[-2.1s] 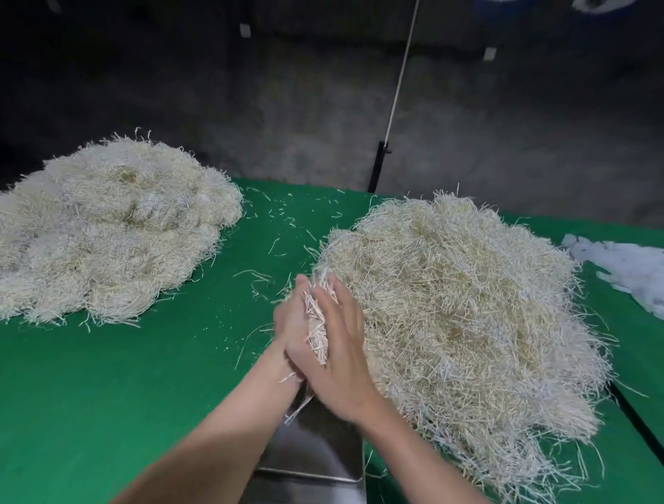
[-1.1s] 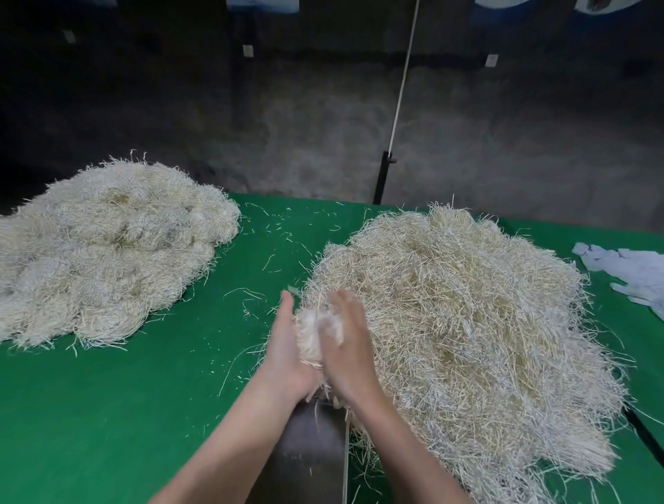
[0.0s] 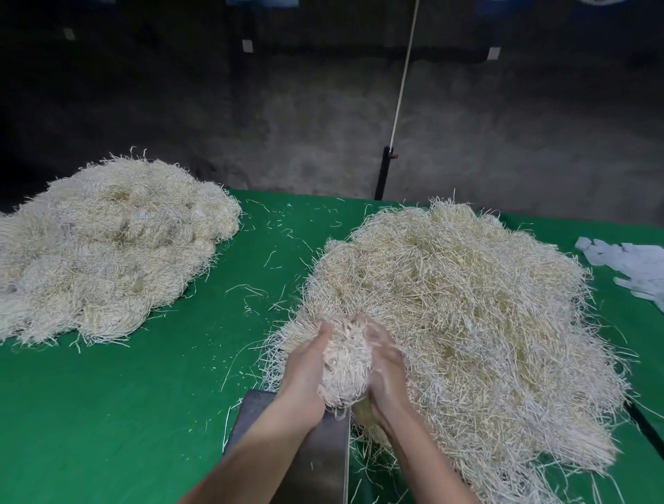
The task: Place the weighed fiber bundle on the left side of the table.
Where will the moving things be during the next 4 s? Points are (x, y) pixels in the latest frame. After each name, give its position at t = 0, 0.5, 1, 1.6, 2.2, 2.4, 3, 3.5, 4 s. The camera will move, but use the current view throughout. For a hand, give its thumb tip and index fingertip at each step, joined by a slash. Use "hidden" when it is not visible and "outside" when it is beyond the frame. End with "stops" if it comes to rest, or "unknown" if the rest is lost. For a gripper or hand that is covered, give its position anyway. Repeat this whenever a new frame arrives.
ball of pale fiber strands: (344, 364) (336, 364) (330, 379) (337, 350) (338, 383) (335, 366) (336, 351) (337, 382) (355, 372)
left hand: (328, 319)/(339, 333) (329, 308)/(339, 317) (348, 303)/(338, 305) (340, 336)/(346, 327) (333, 336)/(347, 343) (336, 322)/(341, 327) (319, 316)/(328, 328) (320, 327)/(336, 330) (362, 401)/(346, 364)
right hand: (363, 330)/(349, 318) (341, 315)/(331, 345) (331, 310)/(335, 292) (334, 320)/(341, 309) (337, 332)/(333, 343) (327, 335)/(334, 302) (331, 363)/(334, 332) (349, 341)/(344, 336) (371, 353)/(389, 348)

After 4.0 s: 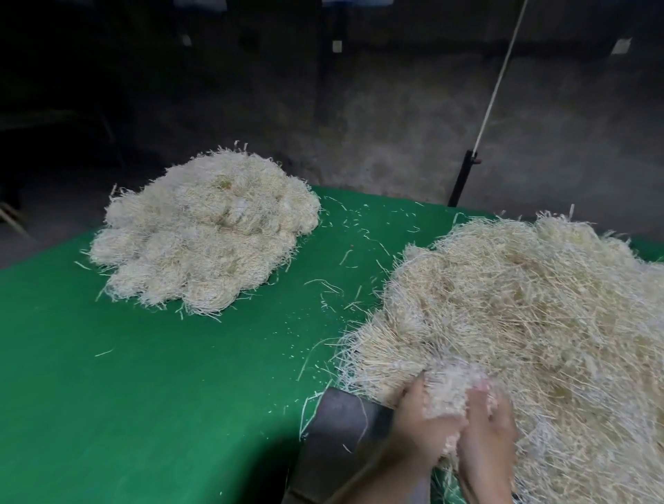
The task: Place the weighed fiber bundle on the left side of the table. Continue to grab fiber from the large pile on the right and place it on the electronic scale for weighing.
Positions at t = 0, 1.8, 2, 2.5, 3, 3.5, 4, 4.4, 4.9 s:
ball of pale fiber strands: (452, 395) hidden (119, 239) hidden hidden hidden hidden hidden hidden
bundle of pale fiber strands: hidden hidden hidden hidden hidden hidden (572, 258) (487, 239) (511, 244)

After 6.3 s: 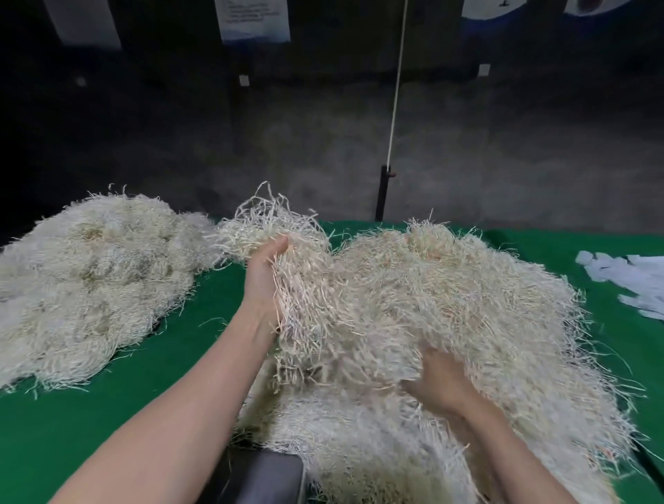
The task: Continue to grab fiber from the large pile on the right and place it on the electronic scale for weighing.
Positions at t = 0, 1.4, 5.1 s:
bundle of pale fiber strands: (288, 265) (324, 265) (304, 270)
left hand: (294, 237)/(293, 236) (332, 261)/(331, 255) (285, 282)/(318, 288)
right hand: (397, 386)/(411, 339) (396, 357)/(378, 320) (361, 357)/(354, 359)

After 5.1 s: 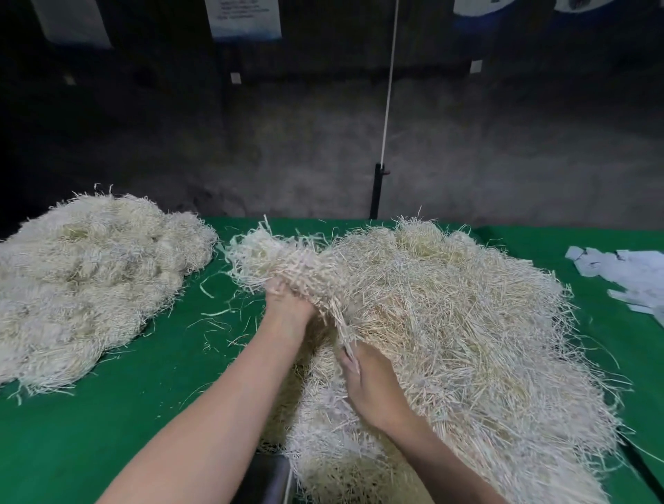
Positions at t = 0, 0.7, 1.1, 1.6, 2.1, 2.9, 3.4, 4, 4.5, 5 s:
bundle of pale fiber strands: (288, 268) (264, 257) (283, 284) (288, 256) (259, 286) (185, 458) outside outside outside outside
left hand: (268, 281)/(303, 287) (252, 309)/(244, 276) unknown
right hand: (346, 356)/(340, 358) (371, 374)/(380, 329) (339, 351)/(327, 332) (357, 322)/(350, 327) (323, 289)/(355, 219) (221, 442)/(226, 382) outside/(209, 451) outside/(243, 465) (245, 487)/(244, 446) (256, 500)/(239, 476)

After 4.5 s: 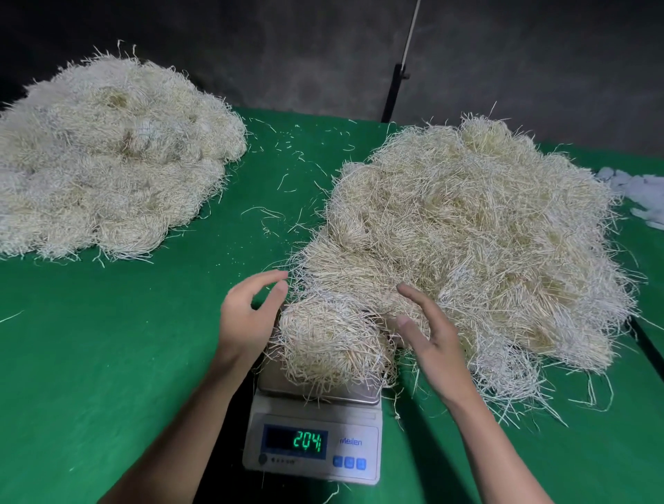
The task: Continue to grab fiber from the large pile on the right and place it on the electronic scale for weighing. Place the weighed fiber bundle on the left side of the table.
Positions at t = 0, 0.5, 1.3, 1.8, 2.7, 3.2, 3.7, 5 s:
bundle of pale fiber strands: (330, 343) (330, 343) (330, 343) (339, 323) (371, 245) (377, 255) (382, 223) (374, 257)
left hand: (282, 282)/(290, 267) (287, 288)/(295, 283) (293, 287)/(278, 269) (329, 278)/(335, 266) (356, 199)/(366, 224) (366, 203)/(383, 213) (341, 203)/(340, 213) (368, 184)/(352, 195)
right hand: (391, 313)/(396, 283) (396, 324)/(387, 305) (380, 330)/(391, 296) (346, 279)/(359, 270) (379, 203)/(370, 226) (369, 183)/(351, 188) (424, 191)/(409, 206) (371, 207)/(366, 206)

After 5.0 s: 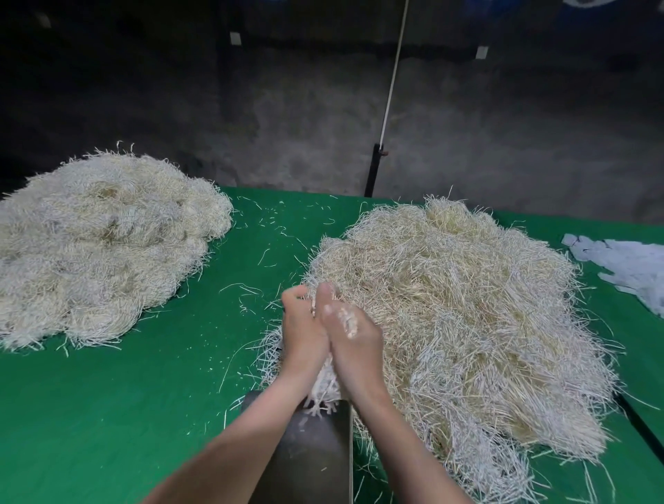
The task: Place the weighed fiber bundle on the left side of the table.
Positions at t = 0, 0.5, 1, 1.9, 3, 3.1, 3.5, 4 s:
bundle of pale fiber strands: (328, 353) (336, 339) (335, 320) (334, 320) (348, 352) (356, 337) (349, 357) (322, 369)
left hand: (324, 277)/(313, 283) (324, 299)/(337, 310) (320, 291)/(336, 322) (323, 286)/(331, 305) (357, 304)/(333, 301) (342, 293)/(340, 291) (334, 315)/(343, 323) (328, 307)/(323, 313)
right hand: (327, 300)/(326, 296) (328, 309)/(338, 328) (339, 317)/(331, 351) (338, 324)/(336, 318) (352, 298)/(349, 285) (379, 288)/(361, 293) (361, 304)/(353, 327) (351, 320)/(336, 300)

